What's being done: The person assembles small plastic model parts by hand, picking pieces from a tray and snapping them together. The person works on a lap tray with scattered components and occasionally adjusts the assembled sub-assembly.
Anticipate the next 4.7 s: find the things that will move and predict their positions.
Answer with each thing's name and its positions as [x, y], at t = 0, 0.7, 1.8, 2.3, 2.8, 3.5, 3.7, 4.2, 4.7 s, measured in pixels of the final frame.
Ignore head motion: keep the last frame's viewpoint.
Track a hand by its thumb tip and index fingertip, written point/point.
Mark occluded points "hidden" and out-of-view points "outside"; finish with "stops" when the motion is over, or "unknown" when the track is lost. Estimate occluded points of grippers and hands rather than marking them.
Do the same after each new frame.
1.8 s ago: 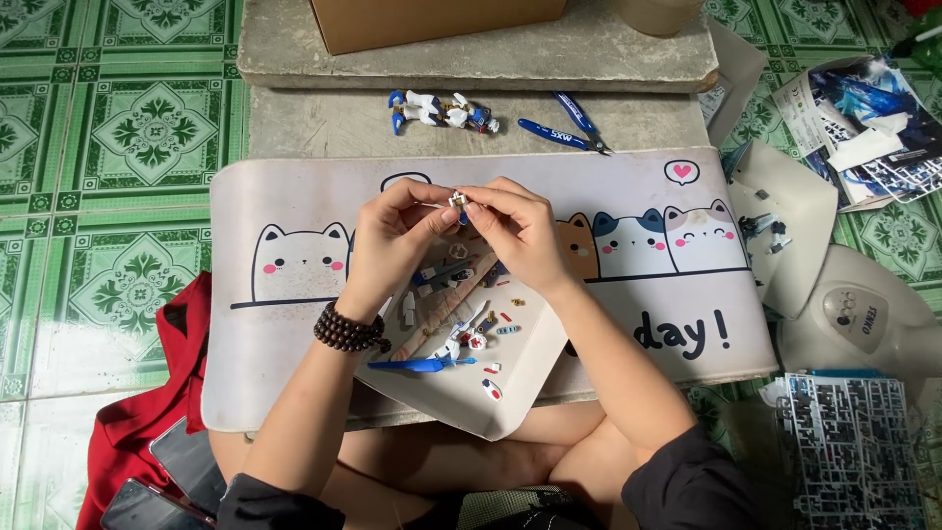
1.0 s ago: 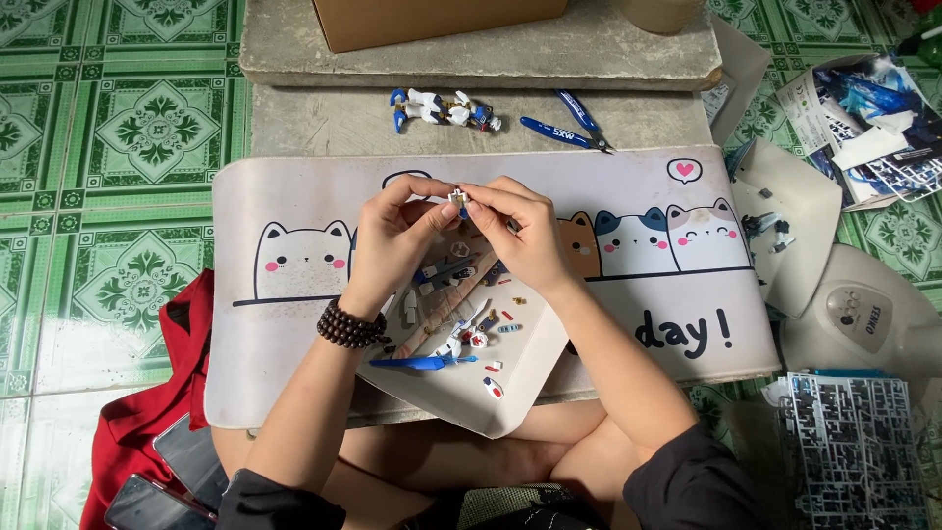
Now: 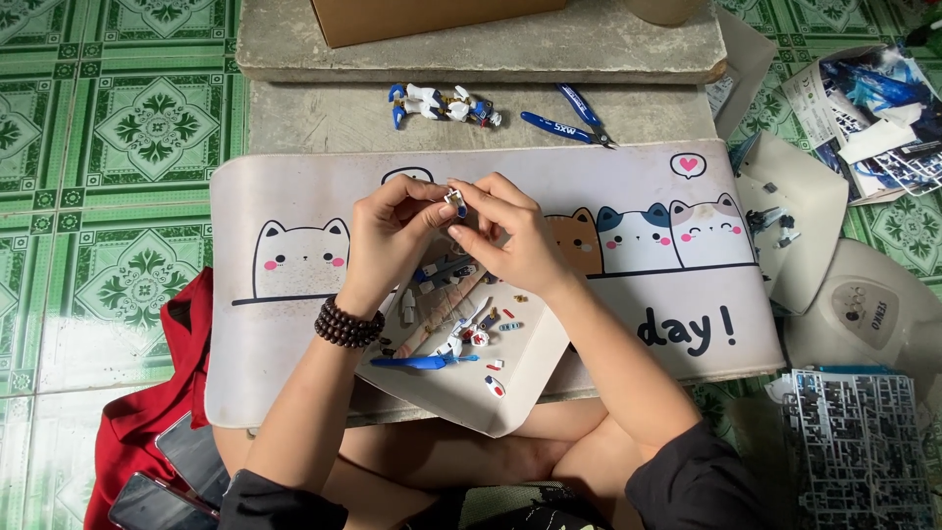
left hand: [453, 207]/[445, 194] [460, 210]/[465, 185] [457, 216]/[457, 177] [446, 206]/[459, 198] [445, 204]/[457, 198] [442, 198]/[458, 193] [439, 197]/[456, 192] [446, 201]/[459, 202] [449, 208]/[461, 206]
right hand: [453, 227]/[446, 183] [464, 211]/[451, 183] [481, 209]/[465, 188] [479, 213]/[463, 193] [477, 212]/[469, 179] [479, 217]/[481, 173] [480, 216]/[482, 172] [481, 213]/[464, 187] [480, 217]/[468, 190]

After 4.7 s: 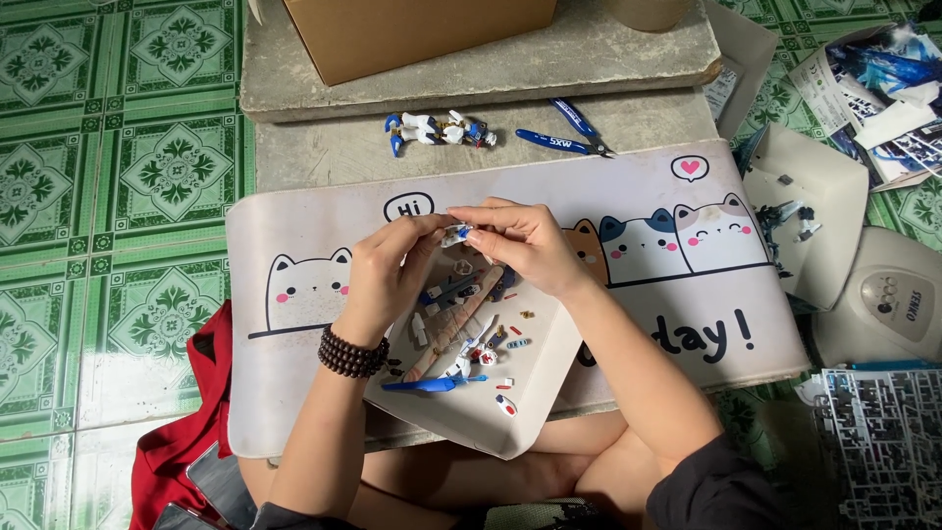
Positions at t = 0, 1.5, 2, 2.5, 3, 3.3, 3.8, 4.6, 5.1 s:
left hand: [435, 231]/[447, 228] [464, 255]/[458, 232] [460, 248]/[459, 227] [449, 239]/[460, 233] [441, 231]/[458, 227] [440, 232]/[457, 226] [443, 235]/[457, 231] [454, 244]/[463, 232] [453, 253]/[452, 236]
right hand: [469, 236]/[455, 211] [480, 233]/[466, 218] [477, 239]/[463, 220] [476, 238]/[462, 221] [475, 239]/[463, 218] [476, 237]/[464, 219] [477, 238]/[463, 220] [480, 235]/[473, 230] [475, 240]/[470, 234]

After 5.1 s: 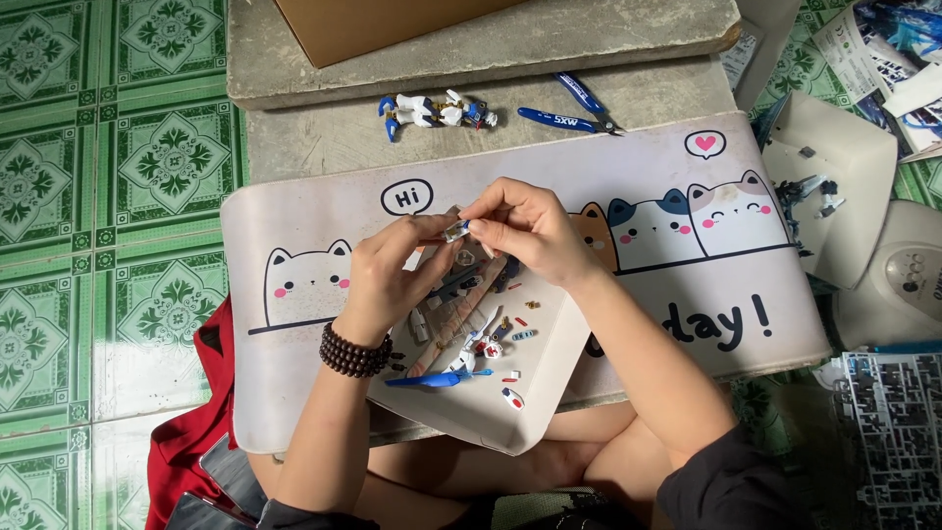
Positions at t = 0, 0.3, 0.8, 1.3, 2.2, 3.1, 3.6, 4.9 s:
right hand: [472, 227]/[467, 220] [457, 236]/[456, 213] [462, 240]/[461, 234] [464, 246]/[458, 232] [465, 254]/[457, 229] [469, 242]/[443, 244] [470, 246]/[449, 249] [463, 232]/[456, 233]

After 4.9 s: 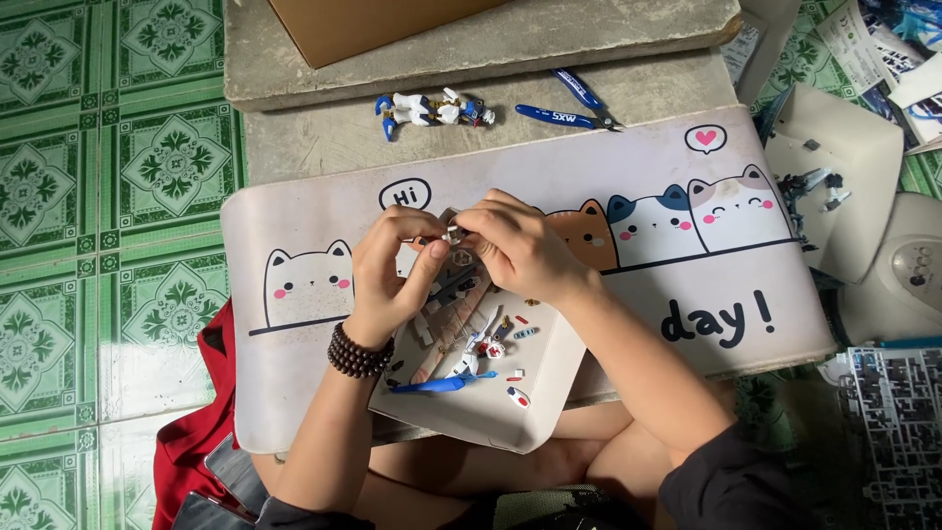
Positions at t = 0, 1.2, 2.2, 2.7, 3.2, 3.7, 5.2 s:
white paper parts tray: [480, 344] [491, 358] [518, 371] stops
small white and blue model sub-assembly: [453, 234] [516, 227] [551, 323] [557, 330] [601, 466] hidden [584, 344]
left hand: [443, 235]/[443, 231] [426, 313]/[452, 264] [437, 352]/[453, 345] [466, 366]/[471, 364] [453, 357]/[466, 356] [463, 366]/[473, 366] [545, 347]/[550, 347]
right hand: [459, 228]/[452, 228] [519, 225]/[501, 217] [550, 321]/[534, 311] [565, 329]/[546, 317] [609, 452]/[604, 449] outside [594, 349]/[565, 319]

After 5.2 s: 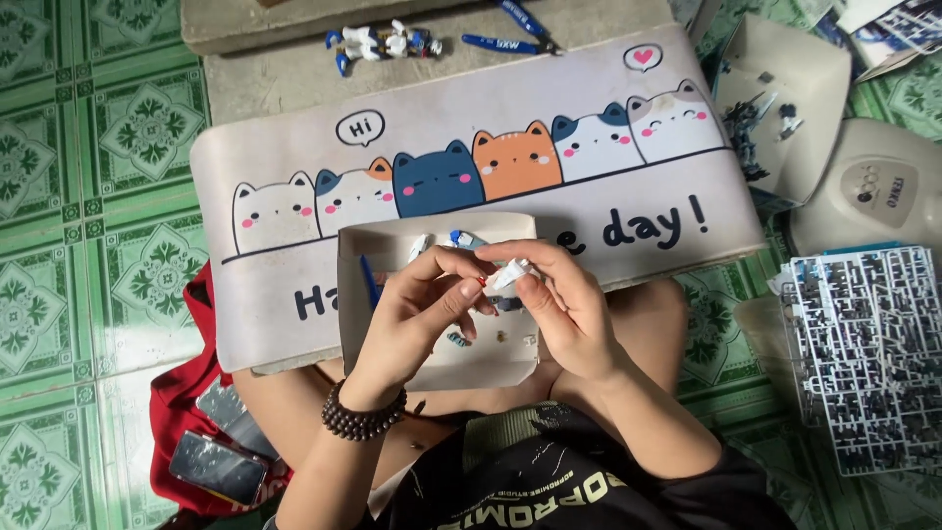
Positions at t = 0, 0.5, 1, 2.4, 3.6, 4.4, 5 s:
small white and blue model sub-assembly: [506, 275] [507, 285] [508, 283] [499, 308] [500, 321] [497, 293] [476, 303]
tiny red model piece: [483, 280] [492, 291] [498, 297] hidden hidden hidden [474, 304]
left hand: [474, 282]/[483, 282] [488, 295]/[488, 291] [490, 303]/[490, 296] [485, 319]/[485, 319] [486, 332]/[484, 331] [468, 291]/[479, 326] [462, 308]/[473, 311]
right hand: [514, 280]/[489, 252] [509, 287]/[490, 274] [512, 287]/[493, 276] [504, 309]/[484, 302] [496, 324]/[476, 317] [499, 305]/[488, 285] [492, 283]/[469, 289]

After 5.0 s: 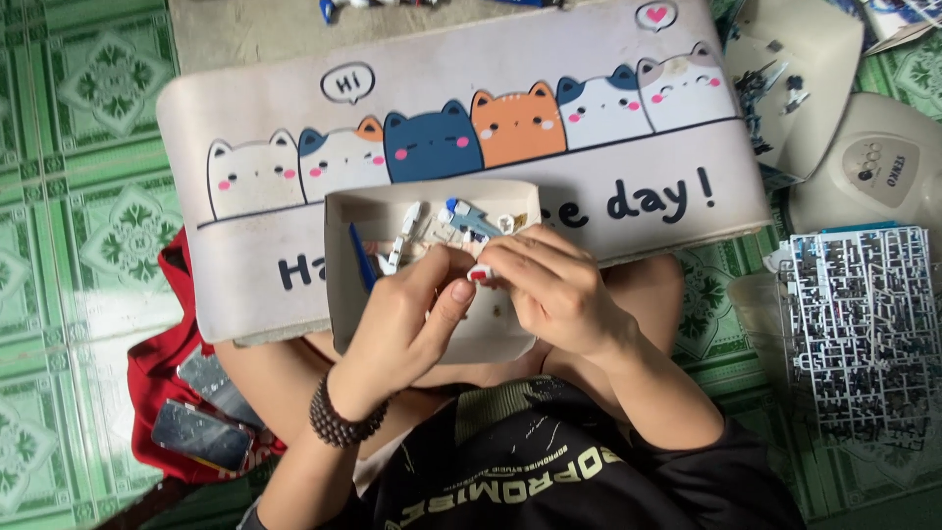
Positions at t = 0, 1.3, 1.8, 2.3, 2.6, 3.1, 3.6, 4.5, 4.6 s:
small white and blue model sub-assembly: [480, 274] [535, 261] [519, 311] [491, 303] [492, 311] [500, 302] [504, 305] [504, 300] [507, 297]
tiny red model piece: [478, 275] [532, 270] hidden hidden hidden hidden hidden hidden hidden
elongated white model limb piece: [409, 219] [415, 218] [410, 246] [452, 292] [458, 308] [464, 320] hidden hidden hidden
left hand: [466, 281]/[476, 282] [392, 241]/[393, 235] [433, 249]/[435, 235] [457, 309]/[454, 282] [461, 322]/[465, 298] [471, 337]/[463, 318] [483, 352]/[498, 311] [489, 342]/[495, 302] [489, 340]/[498, 301]
right hand: [499, 253]/[472, 259] [558, 266]/[539, 238] [518, 321]/[515, 300] [498, 303]/[491, 288] [500, 314]/[489, 293] [509, 317]/[507, 275] [513, 323]/[512, 278] [511, 319]/[498, 286] [513, 316]/[502, 286]

